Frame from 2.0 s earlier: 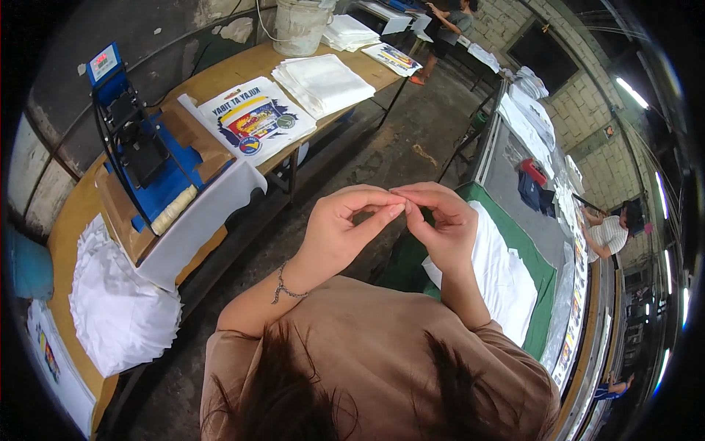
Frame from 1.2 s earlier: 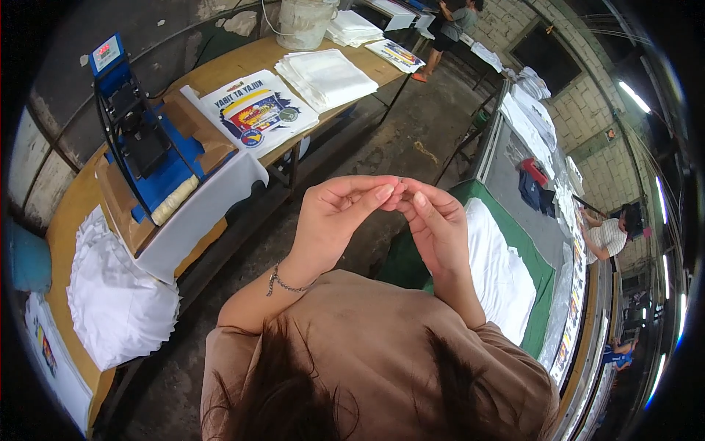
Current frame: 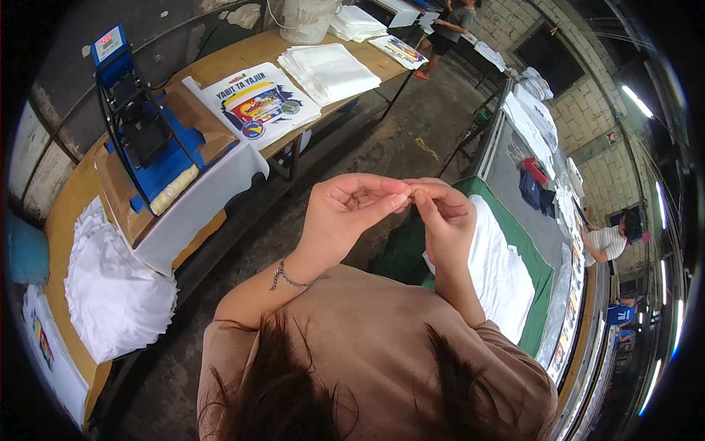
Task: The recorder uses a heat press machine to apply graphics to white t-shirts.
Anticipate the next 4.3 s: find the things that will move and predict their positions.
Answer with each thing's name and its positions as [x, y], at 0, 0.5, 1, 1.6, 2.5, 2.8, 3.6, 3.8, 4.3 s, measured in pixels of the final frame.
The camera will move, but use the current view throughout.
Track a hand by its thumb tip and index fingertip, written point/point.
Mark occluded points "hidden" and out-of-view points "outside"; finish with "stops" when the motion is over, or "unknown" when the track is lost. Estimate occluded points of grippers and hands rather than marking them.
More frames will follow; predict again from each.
left hand: [395, 200]/[400, 186] [390, 192]/[393, 175] [393, 198]/[395, 179] [389, 198]/[388, 175] unknown
right hand: [416, 198]/[411, 188] [419, 198]/[411, 187] [408, 204]/[408, 191] [402, 210]/[405, 196] [406, 213]/[410, 200] [407, 214]/[410, 200] [413, 205]/[409, 193] [416, 202]/[415, 191] [467, 196]/[458, 203]

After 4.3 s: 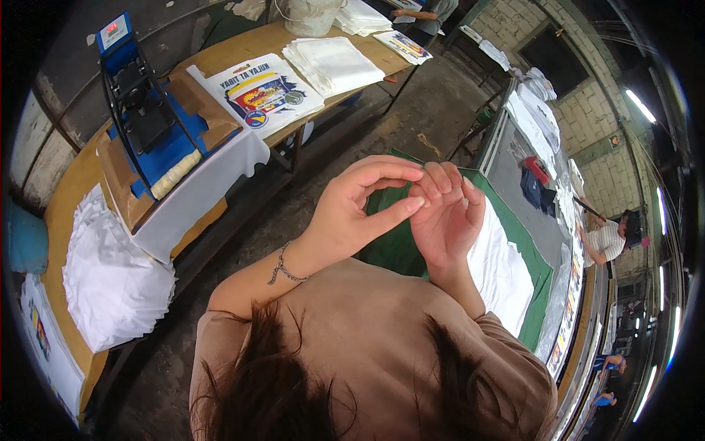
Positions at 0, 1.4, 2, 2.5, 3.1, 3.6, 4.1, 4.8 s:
left hand: [409, 208]/[418, 175] [400, 194]/[403, 176] [159, 120]/[168, 144] [183, 141]/[178, 151] [178, 143]/[172, 150] [174, 144]/[170, 150] [181, 144]/[174, 154] [181, 142]/[173, 141]
right hand: [470, 183]/[460, 190] [437, 191]/[437, 184] [494, 209]/[487, 214] [472, 215]/[469, 221] [465, 215]/[462, 220] [466, 214]/[462, 219] [473, 215]/[470, 222] [475, 214]/[472, 223]

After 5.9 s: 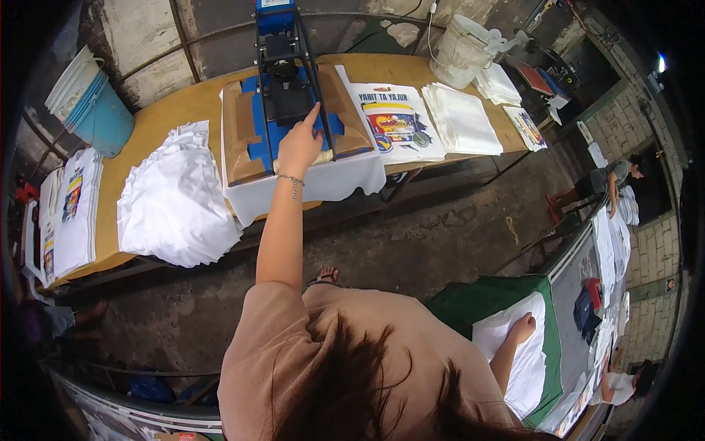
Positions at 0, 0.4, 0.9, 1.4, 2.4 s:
left hand: [319, 134]/[317, 105] [316, 133]/[314, 103] [316, 133]/[310, 127] stops

